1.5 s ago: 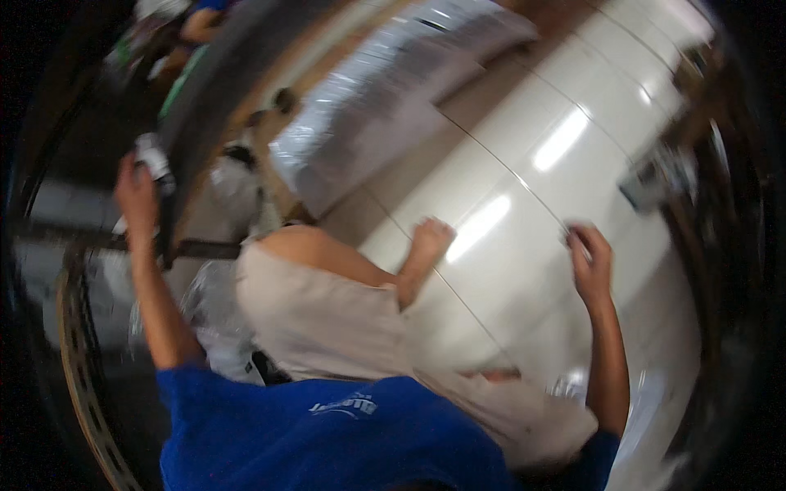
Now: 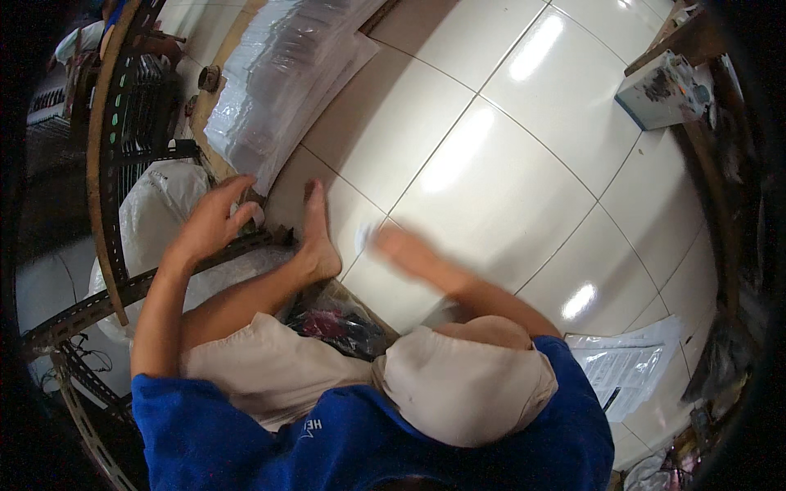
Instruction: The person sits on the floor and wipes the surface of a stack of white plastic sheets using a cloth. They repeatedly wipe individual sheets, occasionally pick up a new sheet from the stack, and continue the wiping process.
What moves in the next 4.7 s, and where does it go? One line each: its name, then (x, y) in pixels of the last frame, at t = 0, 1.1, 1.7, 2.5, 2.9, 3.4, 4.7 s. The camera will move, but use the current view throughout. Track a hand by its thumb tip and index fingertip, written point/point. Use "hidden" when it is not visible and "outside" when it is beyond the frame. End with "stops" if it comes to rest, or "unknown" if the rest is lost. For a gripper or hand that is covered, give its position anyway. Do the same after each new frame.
crumpled pale cloth: (366, 237) (518, 131) (531, 176) (429, 163) (588, 209) (671, 212) (582, 326)
left hand: (252, 209)/(254, 182) (261, 195)/(264, 169) (282, 181)/(290, 154) (303, 185)/(313, 156) (286, 202)/(295, 178) (334, 141)/(348, 113) (627, 275)/(630, 264)
right hand: (380, 248)/(375, 239) (522, 163)/(519, 149) (519, 211)/(518, 197) (443, 171)/(437, 171) (559, 227)/(570, 210) (673, 214)/(672, 210) (593, 336)/(588, 338)

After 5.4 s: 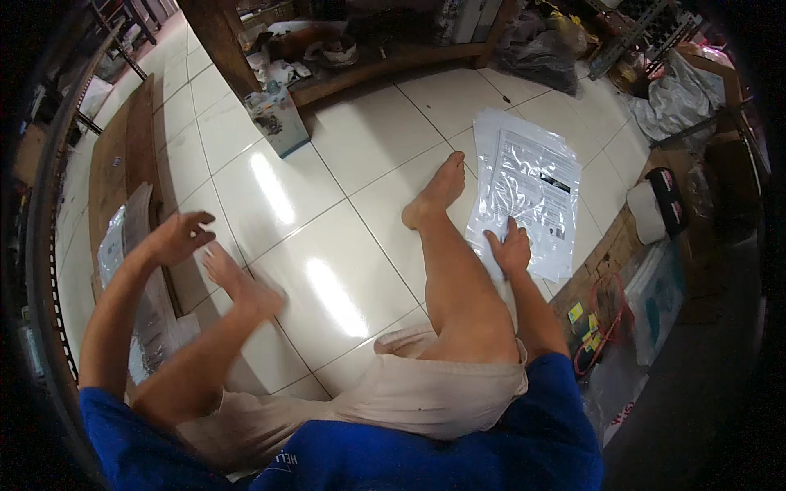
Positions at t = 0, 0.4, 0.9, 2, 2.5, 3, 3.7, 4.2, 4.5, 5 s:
crumpled pale cloth: hidden hidden hidden hidden hidden (367, 317) (345, 326) stops
printed white plastic bag: (536, 200) (521, 188) (400, 161) (365, 202) (380, 239) (388, 245) (375, 236) stops
left hand: (210, 237)/(209, 222) (238, 223)/(254, 199) unknown
right hand: (492, 234)/(516, 219) (532, 208)/(536, 207) (407, 242)/(420, 208) (477, 211)/(462, 203) (494, 157)/(460, 157) (503, 201)/(470, 192) (545, 477)/(565, 477) (550, 478)/(566, 478) (553, 484)/(568, 485) outside

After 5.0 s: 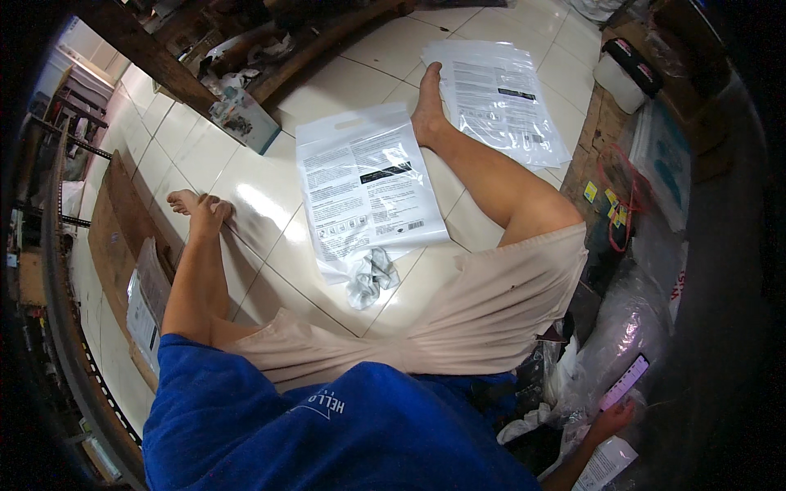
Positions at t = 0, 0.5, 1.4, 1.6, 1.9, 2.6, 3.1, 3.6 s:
crumpled pale cloth: (370, 277) (370, 277) (370, 277) (370, 277) (370, 277) (370, 277) (370, 277) (422, 180)
left hand: (223, 203)/(219, 201) (212, 224)/(206, 222) (212, 226)/(207, 222) (213, 225)/(208, 221) (216, 224)/(211, 219) (302, 216)/(290, 203) (348, 259)/(331, 227) (346, 289)/(326, 252)
right hand: (621, 404)/(631, 398) (630, 397)/(643, 385) (607, 418)/(612, 411) (607, 420)/(612, 412) (614, 422)/(623, 412) (449, 157)/(451, 140) (393, 262)/(382, 237) (425, 174)/(416, 160)

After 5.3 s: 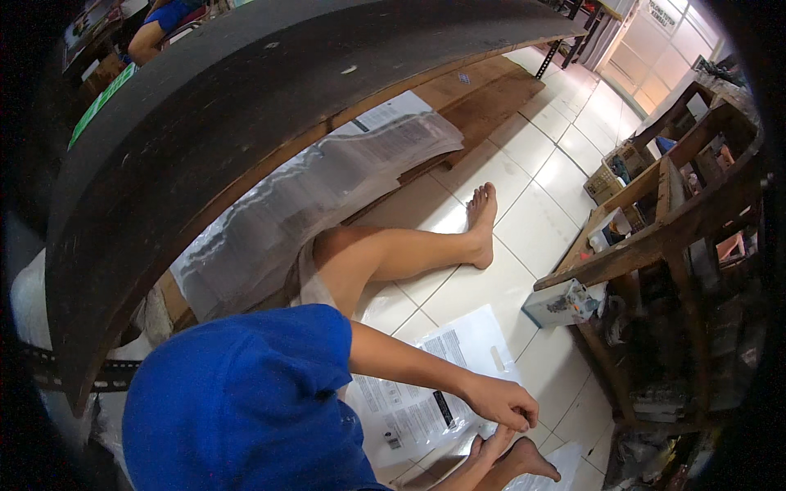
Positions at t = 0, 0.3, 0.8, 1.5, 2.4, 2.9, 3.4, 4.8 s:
crumpled pale cloth: hidden (482, 415) (488, 422) (491, 439) (465, 452) (466, 444) (466, 443) (587, 475)
stained white jerrycan: (561, 304) (561, 304) (570, 307) (518, 370) (466, 413) (483, 390) (499, 391) (561, 301)
left hand: (524, 429)/(528, 427) (509, 396)/(513, 393) (561, 313)/(570, 272) (513, 375)/(544, 350) (449, 428)/(491, 418) (475, 427)/(504, 422) (481, 432)/(508, 428) (551, 298)/(560, 266)
right hand: (512, 414)/(511, 410) (500, 402)/(506, 393) (491, 426)/(500, 417) (501, 445)/(504, 435) (485, 452)/(490, 444) (476, 443)/(482, 437) (477, 444)/(483, 437) (598, 478)/(600, 469)

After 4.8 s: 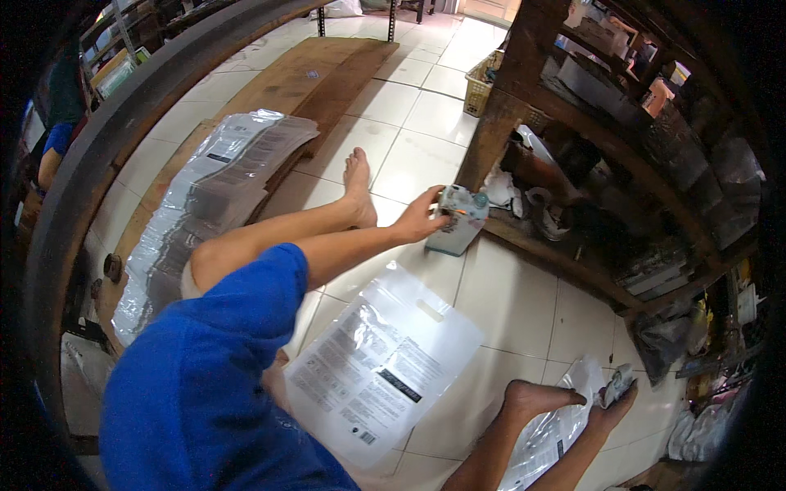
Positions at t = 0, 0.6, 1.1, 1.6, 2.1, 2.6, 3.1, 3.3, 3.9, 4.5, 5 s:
crumpled pale cloth: (615, 385) hidden hidden hidden (487, 423) (497, 413) (491, 413) (475, 411) (458, 409) (455, 409) (462, 408)
translucent green jerrycan: hidden hidden hidden (645, 343) (508, 370) (464, 369) (461, 362) (463, 360) (474, 349) (467, 341) (465, 344)
left hand: (451, 223)/(446, 188) (376, 230)/(380, 219) (370, 232)/(371, 223) (438, 315)/(459, 295) (477, 392)/(501, 356) (423, 368)/(466, 350) (444, 366)/(489, 371) (455, 371)/(495, 378) (471, 369)/(504, 381) (460, 361)/(497, 379) (460, 360)/(497, 372)
right hand: (631, 382)/(629, 372) (706, 277)/(707, 278) (710, 279)/(716, 281) (681, 348)/(685, 349) (532, 402)/(528, 397) (512, 419)/(529, 407) (496, 420)/(507, 412) (488, 414)/(494, 404) (482, 408)/(483, 396) (477, 408)/(479, 399) (483, 412)/(484, 402)

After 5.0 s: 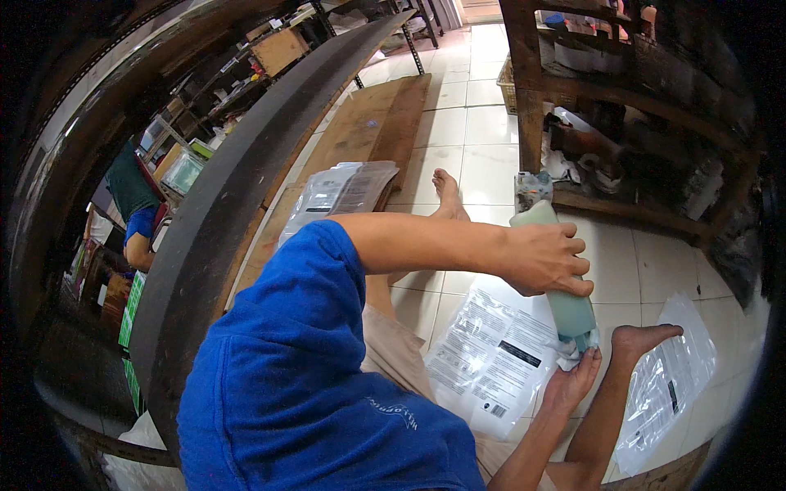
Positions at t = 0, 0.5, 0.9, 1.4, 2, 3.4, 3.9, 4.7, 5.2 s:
crumpled pale cloth: (575, 352) (601, 345) (683, 343) (658, 376) hidden (634, 380) (566, 366) (492, 402) (521, 355)
printed white plastic bag: (495, 347) (495, 347) (495, 347) (495, 347) (495, 347) (495, 347) (493, 336) stops
translucent green jerrycan: (558, 273) (575, 278) (655, 256) (723, 204) (711, 193) hidden hidden hidden hidden
left hand: (558, 288)/(587, 287) (561, 286)/(596, 275) (649, 276)/(646, 230) (728, 229)/(713, 196) (727, 213)/(703, 185) (571, 353)/(572, 346) (475, 421)/(500, 400) (467, 437)/(482, 425) (467, 438)/(484, 426)
right hand: (593, 350)/(592, 342) (616, 347)/(617, 335) (694, 353)/(690, 336) (670, 387)/(664, 379) (644, 397)/(639, 396) (647, 392)/(647, 379) (577, 369)/(579, 359) (497, 409)/(499, 403) (526, 365)/(527, 358)

